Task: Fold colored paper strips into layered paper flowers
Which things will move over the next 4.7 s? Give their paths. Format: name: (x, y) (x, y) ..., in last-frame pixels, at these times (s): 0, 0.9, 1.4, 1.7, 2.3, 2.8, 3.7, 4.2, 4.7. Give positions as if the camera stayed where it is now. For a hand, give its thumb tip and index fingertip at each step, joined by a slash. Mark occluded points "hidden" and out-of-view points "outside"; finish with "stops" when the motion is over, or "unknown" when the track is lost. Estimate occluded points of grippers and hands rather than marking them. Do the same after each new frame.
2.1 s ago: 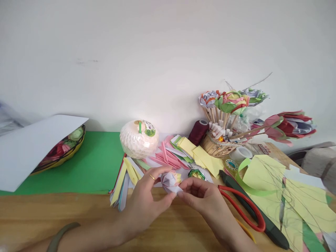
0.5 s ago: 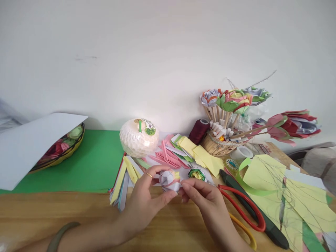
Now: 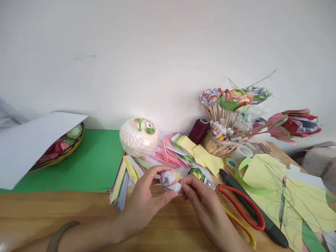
left hand: (174, 190)/(169, 171) (177, 196)/(173, 176) (177, 194)/(174, 176) (176, 195)/(174, 176) (176, 198)/(175, 177) (177, 199)/(176, 178) (179, 195)/(177, 178) (176, 190)/(174, 174) (175, 191)/(173, 175)
right hand: (182, 184)/(179, 194) (182, 195)/(180, 201) (184, 190)/(181, 204) (183, 196)/(180, 202) (179, 200)/(179, 202) (176, 207)/(183, 203) (174, 205)/(184, 203) (174, 194)/(175, 195) (180, 189)/(177, 194)

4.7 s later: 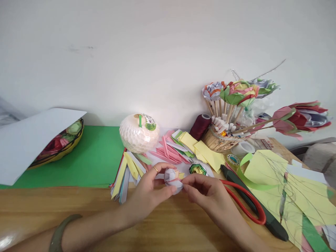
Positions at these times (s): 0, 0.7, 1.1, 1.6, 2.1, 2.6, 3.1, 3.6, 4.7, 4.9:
white, pink and yellow paper flower: (174, 179) (170, 198) (170, 201) (170, 201) (169, 202) (174, 178) (172, 170) (174, 175) stops
left hand: (176, 187)/(174, 170) (176, 177)/(182, 190) (175, 176)/(180, 192) (176, 175)/(175, 195) (177, 176)/(181, 200) (172, 170)/(176, 165) (175, 181)/(171, 157) (178, 189)/(174, 160) (178, 187)/(175, 164) (177, 186)/(175, 164)
right hand: (182, 184)/(179, 190) (181, 197)/(178, 197) (181, 194)/(180, 200) (179, 191)/(178, 197) (179, 177)/(181, 189) (183, 186)/(181, 187) (186, 183)/(181, 181) (183, 185)/(181, 190) (186, 186)/(179, 189) (186, 185)/(179, 187)

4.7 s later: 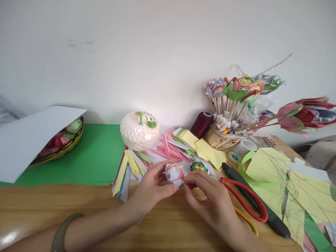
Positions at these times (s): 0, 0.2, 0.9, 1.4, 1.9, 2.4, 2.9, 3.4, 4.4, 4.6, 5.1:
left hand: (179, 184)/(176, 162) (179, 184)/(176, 162) (181, 188)/(176, 161) (180, 187)/(177, 161) (183, 190)/(179, 162) (182, 188)/(178, 162) (179, 182)/(180, 162) (177, 179)/(178, 163) (164, 189)/(177, 159) (170, 179)/(173, 158) (173, 188)/(175, 157)
right hand: (187, 183)/(181, 187) (187, 182)/(181, 184) (183, 185)/(183, 192) (186, 181)/(183, 190) (184, 184)/(185, 192) (183, 183)/(187, 190) (199, 175)/(192, 174) (193, 183)/(183, 172) (192, 187)/(186, 175) (188, 185)/(192, 189) (179, 181)/(182, 187)

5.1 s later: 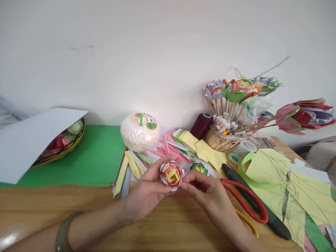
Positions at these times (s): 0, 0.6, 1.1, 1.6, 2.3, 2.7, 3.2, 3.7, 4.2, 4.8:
left hand: (173, 189)/(175, 158) (178, 190)/(174, 164) (173, 192)/(173, 161) (168, 176)/(175, 159) (173, 183)/(176, 161) (180, 185)/(173, 160) (184, 192)/(177, 168) (184, 189)/(177, 167) (184, 190)/(178, 167) (170, 169)/(172, 153)
right hand: (179, 182)/(182, 189) (182, 182)/(182, 190) (183, 183)/(186, 190) (178, 186)/(185, 188) (181, 179)/(187, 181) (186, 186)/(179, 181) (184, 185)/(181, 189) (186, 190)/(180, 187) (188, 193)/(179, 187) (187, 187)/(194, 167)

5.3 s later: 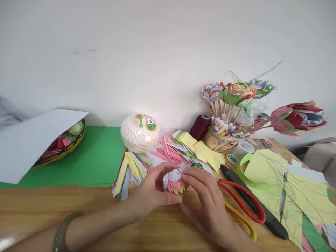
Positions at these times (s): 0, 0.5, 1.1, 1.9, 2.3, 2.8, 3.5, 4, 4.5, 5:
white, pink and yellow paper flower: (174, 182) (170, 181) (171, 177) (171, 180) (172, 182) (171, 181) (171, 180) (171, 180) (171, 184) (168, 176)
left hand: (183, 200)/(178, 169) (181, 196)/(178, 165) (171, 178)/(176, 165) (173, 183)/(176, 167) (174, 186)/(179, 169) (172, 185)/(177, 167) (173, 181)/(177, 169) (172, 182)/(176, 169) (173, 194)/(179, 173) (170, 181)/(171, 164)
right hand: (183, 195)/(181, 178) (180, 186)/(179, 193) (180, 182)/(179, 193) (177, 190)/(180, 192) (178, 191)/(183, 196) (177, 191)/(176, 195) (175, 191)/(173, 194) (175, 192)/(174, 197) (175, 188)/(176, 194) (178, 185)/(169, 184)

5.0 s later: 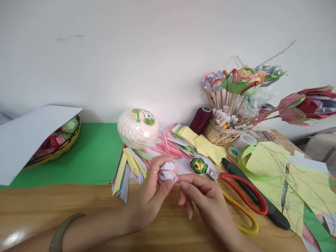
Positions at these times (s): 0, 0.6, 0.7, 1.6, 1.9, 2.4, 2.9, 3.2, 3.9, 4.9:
white, pink and yellow paper flower: (168, 172) (169, 174) (169, 174) (172, 179) (171, 176) (172, 178) (170, 178) (170, 189) (172, 193) (181, 178)
left hand: (170, 177)/(171, 159) (171, 178)/(174, 163) (171, 178)/(173, 163) (175, 185)/(179, 164) (173, 182)/(177, 161) (174, 185)/(178, 163) (165, 165)/(177, 163) (168, 165)/(183, 173) (173, 167)/(185, 182) (176, 176)/(182, 159)
right hand: (179, 181)/(170, 180) (176, 178)/(176, 191) (176, 178)/(176, 192) (172, 189)/(176, 191) (175, 183)/(170, 184) (171, 189)/(177, 193) (183, 180)/(178, 181) (180, 190)/(175, 192) (183, 175)/(182, 181) (196, 176)/(191, 174)

